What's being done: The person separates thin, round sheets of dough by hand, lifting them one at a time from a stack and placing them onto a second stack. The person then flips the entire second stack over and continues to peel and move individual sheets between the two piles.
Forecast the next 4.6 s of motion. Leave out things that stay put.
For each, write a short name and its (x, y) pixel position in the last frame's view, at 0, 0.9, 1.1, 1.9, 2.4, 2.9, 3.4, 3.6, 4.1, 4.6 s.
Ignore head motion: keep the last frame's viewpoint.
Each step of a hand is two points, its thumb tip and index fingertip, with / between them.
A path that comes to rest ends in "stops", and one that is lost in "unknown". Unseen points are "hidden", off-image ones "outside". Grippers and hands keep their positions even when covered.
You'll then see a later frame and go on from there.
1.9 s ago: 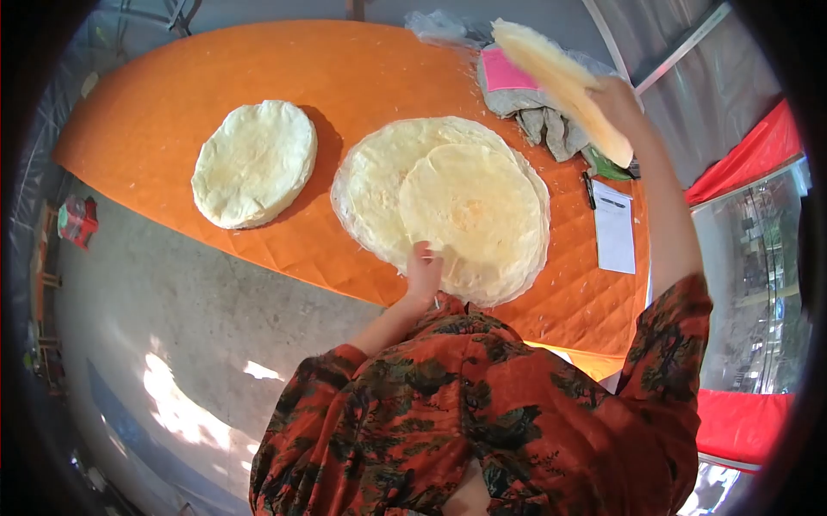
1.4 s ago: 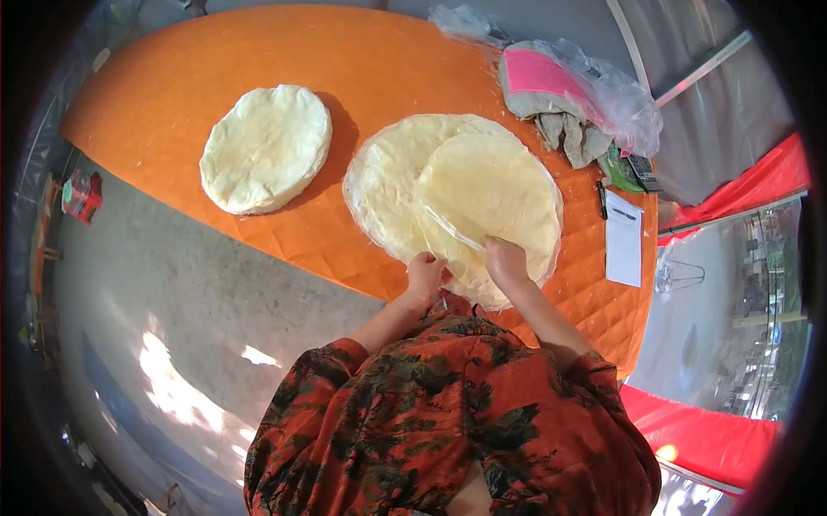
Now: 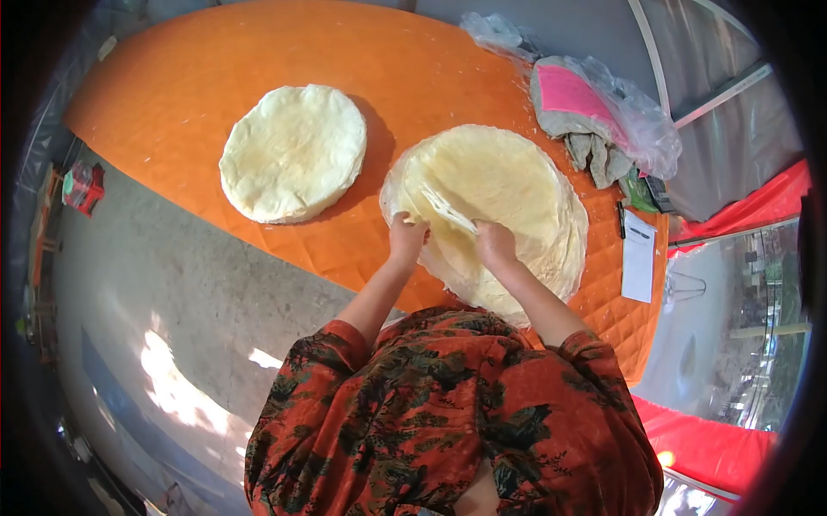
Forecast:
bunch of thin round dough sheets: (482, 191) (541, 110) (511, 125) (474, 185) (471, 190) (495, 74) (466, 184) (458, 196) (462, 195) (525, 136)
left hand: (426, 225)/(418, 216) (432, 234)/(422, 217) (410, 224)/(395, 216) (429, 225)/(433, 222) (429, 224)/(433, 224) (433, 230)/(416, 216) (406, 230)/(404, 226) (408, 227)/(411, 223) (411, 220)/(418, 221) (426, 211)/(439, 206)
right hand: (481, 232)/(475, 230) (571, 100)/(570, 97) (521, 176)/(514, 173) (464, 235)/(461, 229) (449, 248)/(460, 232) (538, 124)/(531, 115) (472, 220)/(466, 218) (445, 241)/(447, 242) (441, 248)/(445, 237) (620, 142)/(614, 122)

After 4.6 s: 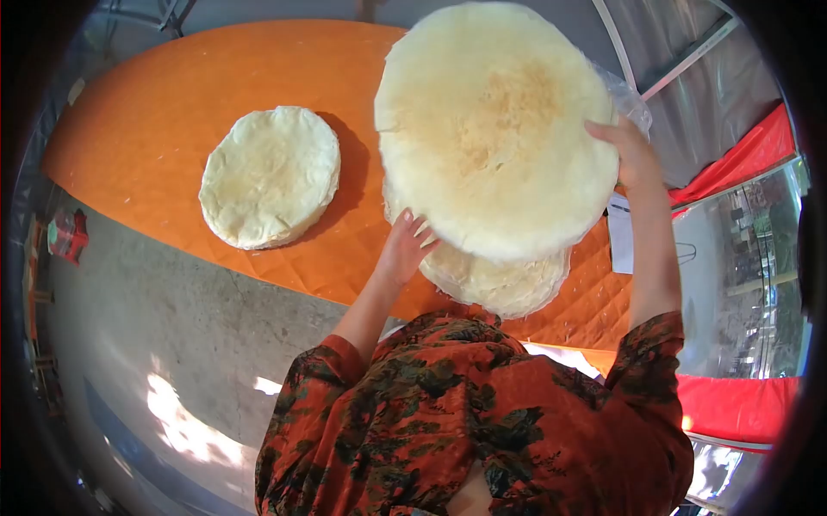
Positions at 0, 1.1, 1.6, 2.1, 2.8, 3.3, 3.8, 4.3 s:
bunch of thin round dough sheets: (495, 129) (492, 212) (487, 223) (380, 165) (258, 171) (263, 169) (266, 168) (271, 172)
left hand: (408, 217)/(420, 210) (432, 210)/(430, 209) (428, 218)/(413, 221) (301, 178)/(298, 171) (214, 211)/(210, 211) (215, 199)/(199, 190) (210, 149)/(216, 152) (215, 161)/(218, 155)
right hand: (588, 121)/(579, 102) (551, 238)/(547, 234) (544, 242)/(545, 236) (462, 167)/(472, 151) (309, 146)/(318, 138) (317, 134)/(342, 132) (333, 135)/(331, 142) (326, 143)/(340, 144)

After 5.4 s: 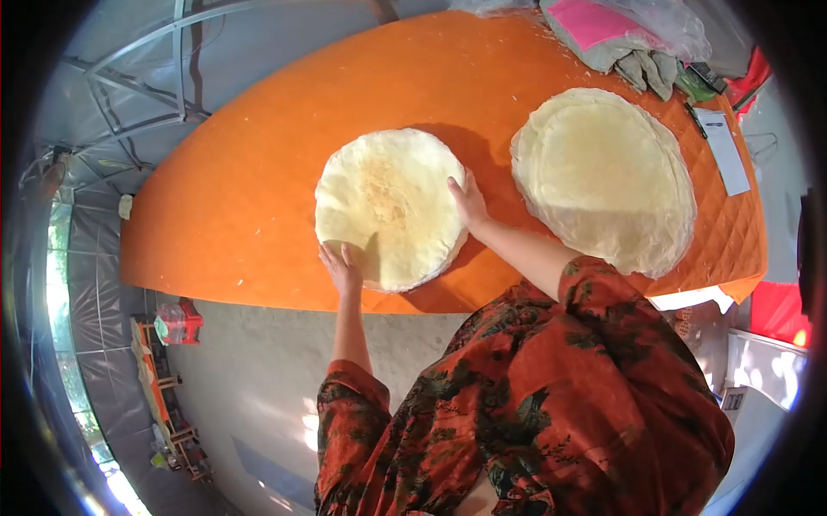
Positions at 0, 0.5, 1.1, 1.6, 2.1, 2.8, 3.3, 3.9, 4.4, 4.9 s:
bunch of thin round dough sheets: (602, 173) (602, 173) (602, 173) (602, 173) (602, 173) (606, 172) (618, 133) (599, 161) (603, 167) (600, 168)
left hand: (346, 245)/(322, 242) (355, 251)/(330, 246) (349, 243)/(320, 236) (352, 207)/(327, 193) (539, 224)/(542, 217) (595, 231)/(582, 219) (553, 217)/(536, 207) (571, 214)/(564, 204) (584, 225)/(579, 202) (587, 219)/(580, 207)
right hand: (448, 179)/(466, 169) (448, 196)/(467, 171) (400, 273)/(380, 249) (425, 180)/(426, 149) (599, 243)/(607, 212) (615, 225)/(611, 213) (633, 177)/(620, 167) (615, 208)/(609, 201) (608, 212)/(602, 204) (595, 222)/(593, 205)

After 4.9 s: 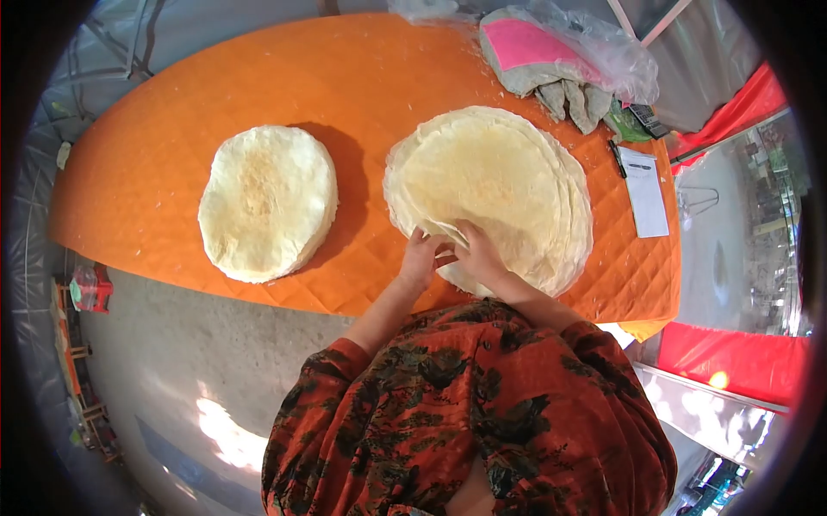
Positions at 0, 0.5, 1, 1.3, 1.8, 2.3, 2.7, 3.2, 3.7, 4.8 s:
bunch of thin round dough sheets: (481, 188) (476, 204) (472, 179) (475, 184) (540, 102) (472, 160) (471, 165) (471, 173) (473, 179) (464, 176)
left hand: (443, 237)/(439, 224) (431, 240)/(432, 234) (434, 236)/(437, 229) (433, 235)/(436, 227) (434, 234)/(429, 226) (406, 225)/(394, 218) (409, 208)/(409, 204) (414, 224)/(415, 211) (426, 215)/(426, 213) (423, 221)/(428, 215)
right hand: (452, 241)/(455, 224) (479, 199)/(479, 190) (469, 226)/(465, 221) (459, 243)/(457, 227) (566, 84)/(568, 86) (479, 209)/(470, 203) (470, 215)/(464, 212) (461, 227)/(456, 223) (447, 230)/(452, 215) (436, 234)/(443, 223)

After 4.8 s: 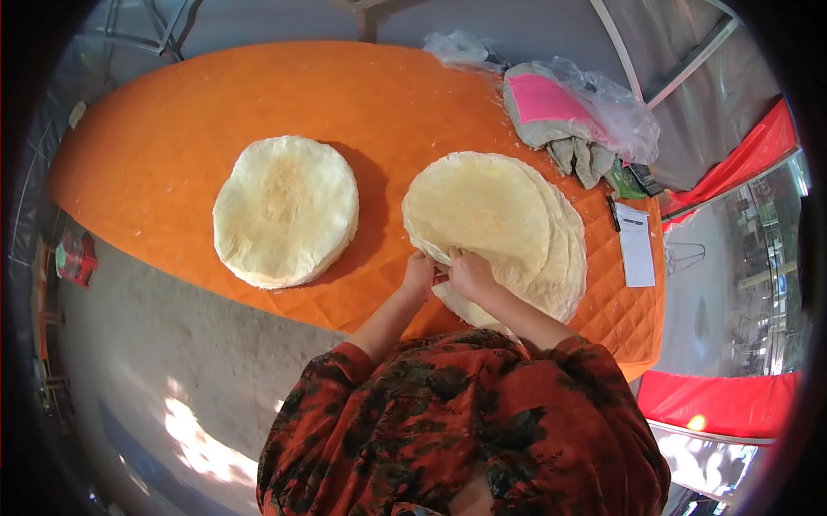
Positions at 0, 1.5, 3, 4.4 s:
bunch of thin round dough sheets: (476, 217) (494, 236) (504, 245) (279, 206)
left hand: (439, 253)/(443, 248) (447, 237)/(445, 233) (455, 233)/(445, 233) (222, 237)/(219, 234)
right hand: (451, 266)/(457, 256) (548, 258)/(545, 260) (561, 276)/(561, 270) (339, 208)/(343, 195)

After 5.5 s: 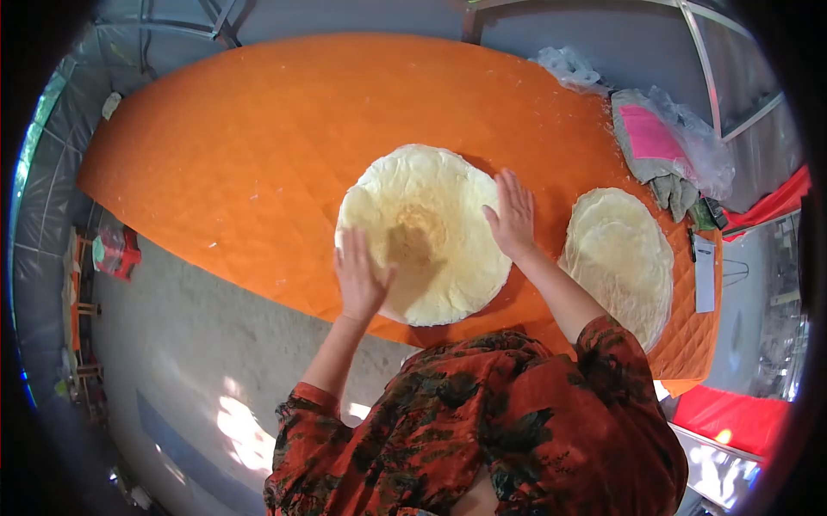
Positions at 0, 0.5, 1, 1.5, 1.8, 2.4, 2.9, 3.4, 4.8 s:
thin round dough sheets: (618, 264) (618, 264) (618, 264) (618, 264) (618, 264) (630, 280) (679, 244) (627, 268) (621, 248)
left hand: (395, 266)/(361, 232) (432, 303)/(416, 263) (430, 306)/(419, 271) (456, 275)/(457, 265) (575, 298)/(575, 291) (612, 311)/(608, 312) (583, 309)/(574, 293) (581, 301)/(575, 295) (590, 282)/(577, 272)
right hand: (488, 208)/(505, 177) (423, 187)/(425, 151) (390, 178)/(396, 156) (577, 268)/(591, 251) (604, 322)/(622, 303) (607, 344)/(626, 312) (713, 262)/(709, 260) (628, 319)/(627, 306) (627, 293)/(622, 286)

